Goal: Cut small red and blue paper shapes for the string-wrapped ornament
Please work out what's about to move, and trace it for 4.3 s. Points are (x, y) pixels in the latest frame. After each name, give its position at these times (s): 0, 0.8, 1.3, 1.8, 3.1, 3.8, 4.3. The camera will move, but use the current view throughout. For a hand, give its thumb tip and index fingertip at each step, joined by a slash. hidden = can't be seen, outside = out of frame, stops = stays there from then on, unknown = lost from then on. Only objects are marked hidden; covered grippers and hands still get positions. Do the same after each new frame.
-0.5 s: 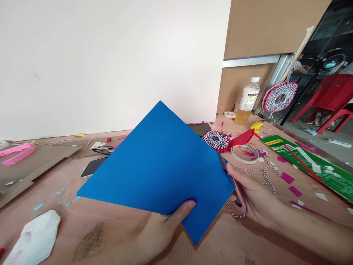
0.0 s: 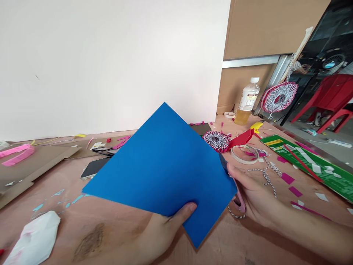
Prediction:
large blue paper sheet: (165, 169) (172, 177) (174, 181) (176, 164) (178, 159) (182, 161) (186, 165)
pink-handled scissors: (231, 180) (229, 166) (230, 165) (233, 177) (229, 173) (229, 188) (231, 190)
left hand: (191, 199)/(185, 178) (201, 218)/(203, 195) (204, 222)/(206, 200) (186, 187)/(185, 175) (175, 176)/(172, 164) (170, 171)/(173, 159) (170, 174)/(175, 161)
right hand: (223, 165)/(222, 180) (227, 161)/(225, 180) (228, 162)/(227, 180) (224, 158)/(230, 175) (221, 164)/(223, 179) (219, 185)/(227, 197) (218, 189)/(222, 200)

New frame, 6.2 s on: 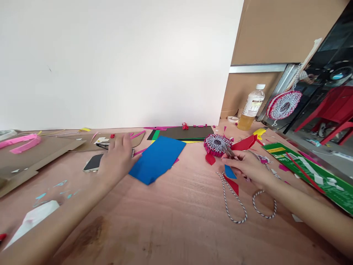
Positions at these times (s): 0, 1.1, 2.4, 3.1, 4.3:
pink-handled scissors: (233, 156) (236, 160) (228, 168) stops
small blue paper piece: (230, 172) (221, 168) (214, 172) (214, 176) (213, 180)
small red paper piece: (210, 159) (199, 167) (209, 168) hidden hidden
left hand: (145, 152)/(137, 136) (203, 156)/(204, 162) (212, 172)/(216, 170) (217, 179)/(222, 174) (215, 184)/(203, 172)
right hand: (222, 159)/(223, 160) (225, 156)/(221, 163) (214, 175)/(221, 180) (217, 167)/(215, 167) (216, 168)/(216, 171)

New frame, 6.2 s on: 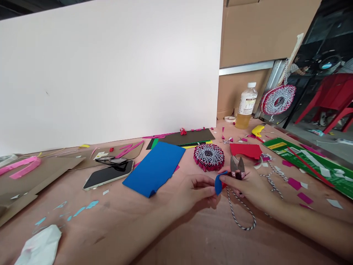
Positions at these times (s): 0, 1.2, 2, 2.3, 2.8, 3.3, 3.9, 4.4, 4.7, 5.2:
large blue paper sheet: (156, 168) (154, 144) (145, 150) stops
pink-handled scissors: (238, 170) (237, 165) (236, 166) (237, 165) (236, 165) (237, 164) (237, 165) (227, 164) (226, 166) (228, 168)
string-wrapped ornament with magenta rim: (209, 156) (209, 156) (209, 156) (209, 155) (177, 161) (164, 152) (164, 153) (164, 154) (166, 154) (185, 155)
small blue paper piece: (220, 183) (221, 172) (219, 173) (221, 173) (220, 178) (221, 174) (221, 174) (216, 183) stops
left hand: (221, 188)/(223, 188) (188, 163)/(190, 145) (198, 176)/(198, 146) (210, 168)/(198, 136) (182, 170)/(180, 156) (174, 172)/(173, 154) (163, 166)/(167, 157) (160, 155)/(162, 146) (165, 146)/(161, 142) (181, 148)/(186, 148)
right hand: (220, 176)/(217, 176) (222, 166)/(235, 175) (220, 166)/(234, 175) (221, 166)/(235, 176) (221, 170)/(228, 176) (222, 166)/(233, 175) (222, 166)/(235, 175) (223, 169)/(224, 158) (223, 171)/(220, 160) (221, 183)/(218, 167)

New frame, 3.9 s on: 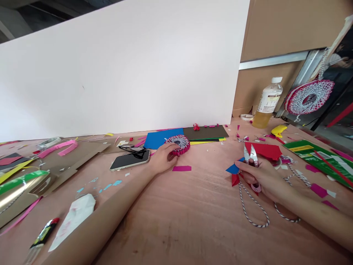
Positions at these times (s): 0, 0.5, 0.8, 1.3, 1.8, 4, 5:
pink-handled scissors: (252, 162) (240, 161) (239, 162) (242, 164) (247, 166) stops
string-wrapped ornament with magenta rim: (178, 144) (178, 145) (179, 146) (199, 146) (213, 227) (208, 254) (209, 257)
small blue paper piece: (233, 169) (227, 176) stops
left hand: (176, 156)/(180, 149) (174, 146)/(176, 138) (178, 139)/(175, 134) (196, 140)/(200, 142) (210, 230)/(194, 183) outside outside
right hand: (235, 161)/(248, 171) (236, 165)/(237, 154) (236, 166)/(233, 155) (233, 176)/(232, 161) (239, 225)/(237, 222) (238, 250)/(221, 231) unknown

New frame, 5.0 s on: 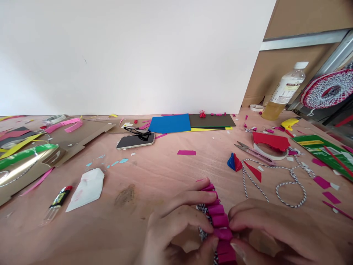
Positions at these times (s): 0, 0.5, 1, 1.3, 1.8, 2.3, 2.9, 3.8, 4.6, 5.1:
string-wrapped ornament with magenta rim: (216, 225) (218, 227) (218, 225) (218, 225) (229, 196) (238, 174) (236, 181) (235, 182) (236, 188) (236, 191)
left hand: (213, 240)/(213, 238) (220, 251)/(215, 244) (215, 231)/(210, 240) (216, 226)/(211, 234) (231, 223)/(223, 215) (227, 191)/(229, 181) (235, 196)/(230, 189) (227, 186)/(233, 187) (222, 185)/(225, 186) (225, 191)/(229, 195)

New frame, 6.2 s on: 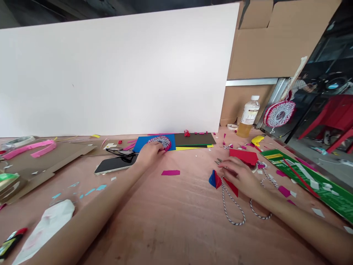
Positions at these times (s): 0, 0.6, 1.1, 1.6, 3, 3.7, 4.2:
pink-handled scissors: (223, 163) (225, 160) (239, 164) (232, 181) (214, 195) (218, 205) (218, 206)
small blue paper piece: (212, 179) (215, 177) (198, 169) (207, 185) (190, 177) (192, 183) (194, 184)
left hand: (166, 148)/(167, 151) (215, 175)/(210, 179) (197, 171)/(192, 162) (199, 178)/(203, 189) (199, 179)/(196, 185) (203, 186)/(198, 193) (203, 187)/(199, 193)
right hand: (224, 168)/(219, 168) (227, 161)/(225, 163) (223, 165)/(225, 164) (216, 182)/(216, 185) (214, 194)/(216, 205) (213, 198)/(219, 219) (214, 199)/(223, 221)

